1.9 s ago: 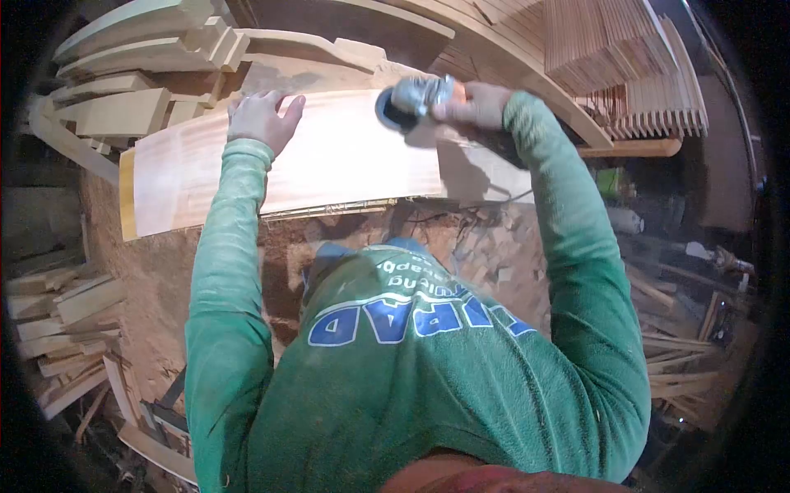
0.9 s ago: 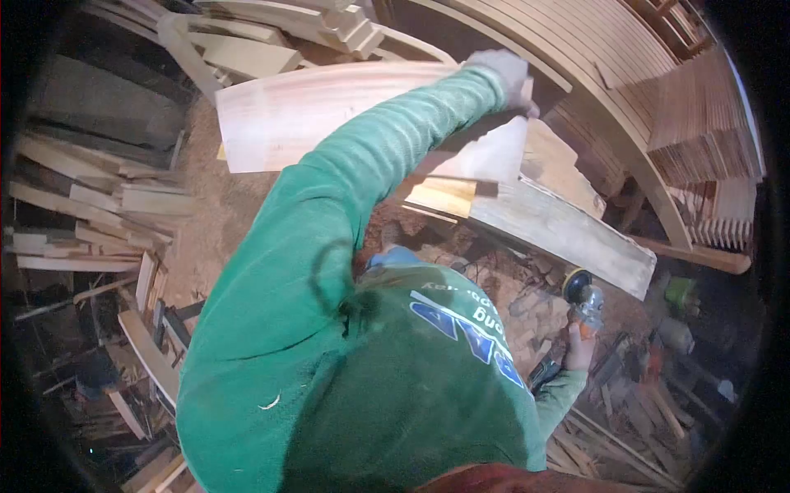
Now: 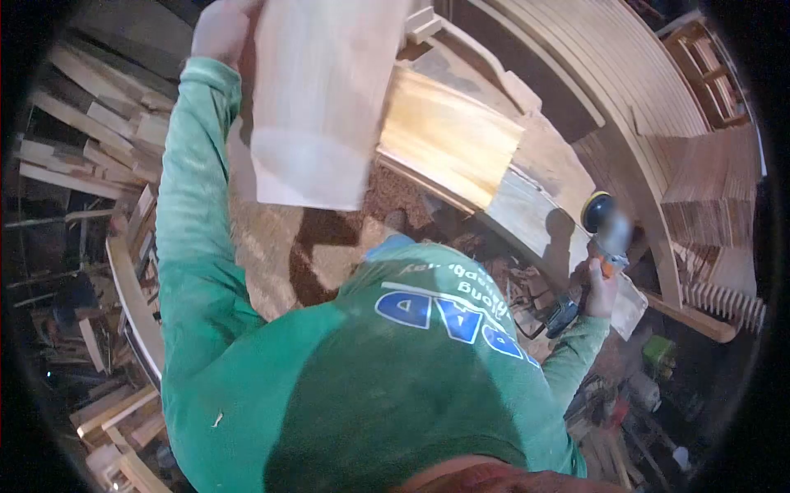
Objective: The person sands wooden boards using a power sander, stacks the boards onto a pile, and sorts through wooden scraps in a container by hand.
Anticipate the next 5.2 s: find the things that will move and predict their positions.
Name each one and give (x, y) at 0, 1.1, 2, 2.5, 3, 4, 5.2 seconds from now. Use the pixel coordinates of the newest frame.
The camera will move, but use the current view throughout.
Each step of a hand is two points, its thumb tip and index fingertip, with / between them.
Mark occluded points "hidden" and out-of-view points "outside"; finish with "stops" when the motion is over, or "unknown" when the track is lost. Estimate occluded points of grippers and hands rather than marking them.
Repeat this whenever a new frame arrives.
orange and grey power sander: (610, 244) (605, 286) (590, 342) (568, 237) (541, 192) (609, 248) (617, 256)
pale wooden board: (323, 80) (500, 117) (587, 240) (555, 215) (577, 221) (568, 223) (570, 223)
left hand: outside (510, 9)/outside (556, 211)/(559, 197) (507, 183)/(513, 169) (507, 184)/(522, 172) (514, 187)/(521, 173) (517, 187)/(523, 173)
right hand: (593, 261)/(593, 252) (590, 285)/(597, 278) (574, 341)/(580, 338) (548, 253)/(561, 246) (522, 203)/(538, 197) (595, 258)/(606, 254) (605, 272)/(614, 263)

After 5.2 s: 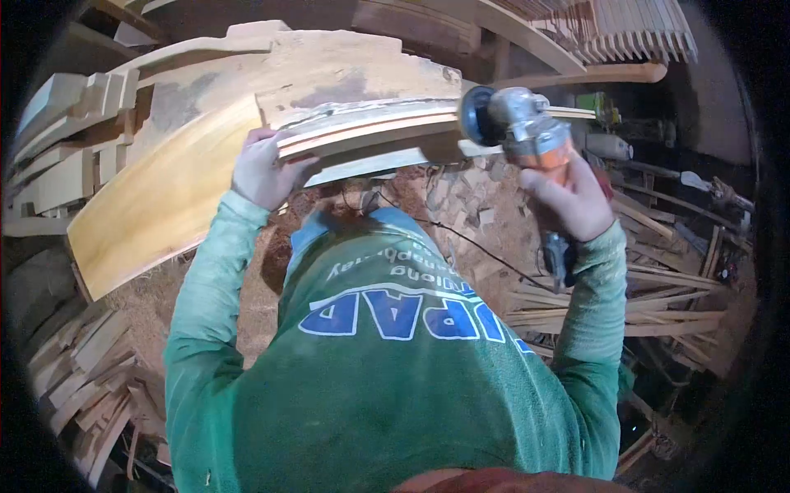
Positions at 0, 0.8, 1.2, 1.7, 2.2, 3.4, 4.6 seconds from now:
orange and grey power sander: (528, 133) (498, 152) (599, 142) (614, 182) (556, 235) (592, 172) (337, 197)
pale wooden board: (420, 129) (408, 136) (441, 122) (468, 116) (496, 118) (464, 130) (436, 127)
left hand: (312, 160)/(302, 135) (310, 161)/(304, 137) (307, 160)/(303, 146) (318, 149)/(307, 133) (497, 92)/(458, 77) (345, 165)/(356, 137) (306, 184)/(305, 155)
right hand: (530, 176)/(529, 142) (486, 198)/(495, 148) (592, 161)/(591, 148) (605, 185)/(601, 181) (550, 241)/(548, 239) (582, 195)/(582, 178) (343, 258)/(365, 189)

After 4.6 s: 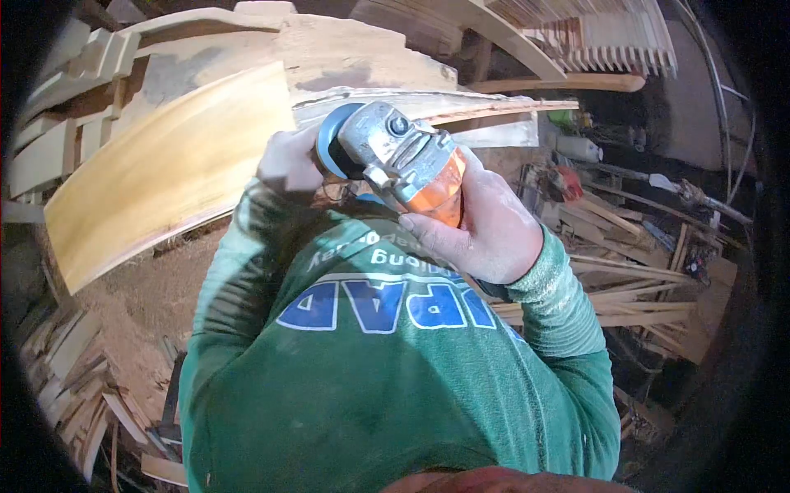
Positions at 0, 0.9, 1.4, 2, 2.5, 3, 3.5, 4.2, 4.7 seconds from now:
orange and grey power sander: (407, 166) (584, 129) (602, 127) (470, 155) (497, 157) (596, 136) (604, 159) (566, 217) (559, 139)
pale wooden board: (463, 117) (443, 122) (437, 119) (484, 117) (487, 114) (443, 120) (450, 116) (481, 117) (452, 127)
left hand: (330, 162)/(331, 133) (337, 153)/(339, 131) (335, 158)/(333, 136) (352, 158)/(350, 131) (350, 157)/(351, 132) (337, 160)/(335, 137) (347, 150)/(338, 132) (483, 93)/(451, 75) (531, 193)/(512, 193)
right hand: (416, 223)/(428, 162) (579, 148)/(580, 129) (595, 141)/(593, 133) (473, 207)/(482, 155) (500, 204)/(512, 157) (592, 153)/(592, 136) (596, 164)/(592, 160) (560, 221)/(558, 215) (544, 141)/(544, 129)

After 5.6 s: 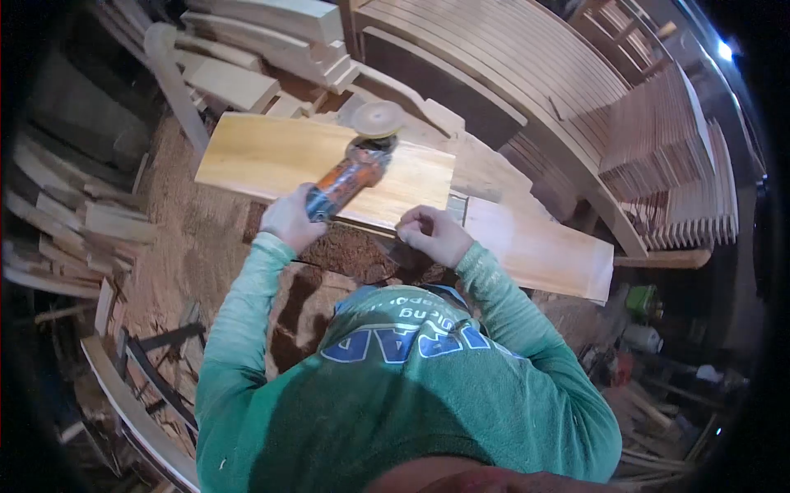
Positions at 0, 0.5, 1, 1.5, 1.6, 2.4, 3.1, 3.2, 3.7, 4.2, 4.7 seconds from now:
orange and grey power sander: (353, 173) (337, 151) (339, 154) (338, 151) (337, 151) (314, 163) (313, 167) (321, 163) (319, 164) (307, 162) (311, 158)
pale wooden board: (541, 253) (537, 252) (539, 258) (563, 284) (596, 282) (706, 169) (705, 135) (704, 134) (697, 123) stops
left hand: (324, 226)/(312, 190) (298, 186)/(302, 146) (306, 191)/(299, 148) (313, 187)/(305, 146) (315, 188)/(305, 146) (309, 200)/(287, 172) (302, 199)/(295, 168) (317, 199)/(304, 168) (316, 201)/(300, 169) (306, 191)/(287, 162) (320, 180)/(299, 154)
right hand: (405, 235)/(405, 226) (491, 273)/(492, 271) (504, 269)/(490, 266) (544, 325)/(532, 328) (574, 325)/(564, 326) (724, 226)/(718, 218) (711, 159)/(702, 160) (709, 155)/(702, 156) (693, 145)/(682, 152) (704, 220)/(683, 233) (706, 247)/(684, 240)

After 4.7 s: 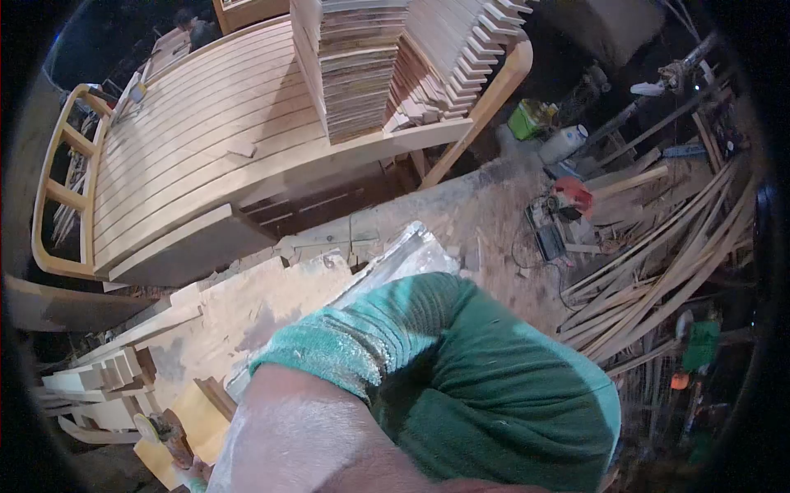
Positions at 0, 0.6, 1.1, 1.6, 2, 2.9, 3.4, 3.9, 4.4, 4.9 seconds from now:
orange and grey power sander: (173, 440) (176, 438) (177, 441) (175, 440) (172, 437) (169, 443) (216, 451) (215, 409) (220, 451) (181, 404)
left hand: (188, 446)/(169, 444) (196, 457)/(177, 455) (200, 459)/(179, 457) (197, 460)/(182, 458) (197, 458)/(178, 456) (195, 466)/(181, 463) (259, 486)/(235, 460) (293, 455)/(277, 432) (171, 450)/(156, 445) (171, 449)/(156, 443)
right hand: (245, 473)/(232, 460) (332, 403)/(270, 356) unknown

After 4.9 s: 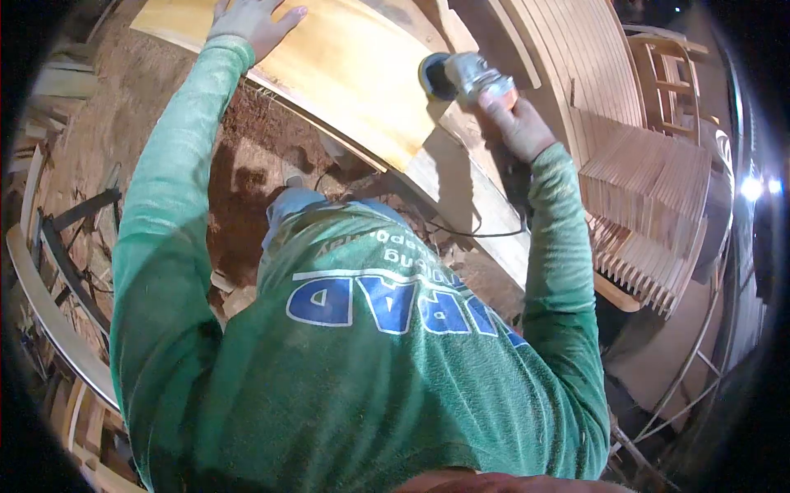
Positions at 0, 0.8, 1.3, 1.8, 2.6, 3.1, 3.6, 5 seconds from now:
orange and grey power sander: (479, 84) (428, 113) (443, 117) (458, 104) (422, 145) (439, 129) (551, 187) (485, 360)
yellowish wooden board: (315, 64) (305, 56) (301, 52) (299, 57) (301, 51) (300, 49) (314, 79) (390, 8)
left hand: (299, 16)/outside (298, 11)/outside (302, 12)/outside (300, 13)/outside (302, 10)/outside (360, 11)/outside (377, 164)/(406, 129) outside
right hand: (475, 104)/(474, 106) (434, 132)/(436, 119) (449, 143)/(449, 130) (459, 128)/(456, 121) (432, 174)/(430, 141) (452, 149)/(450, 136) (534, 201)/(534, 191) (476, 359)/(476, 361)

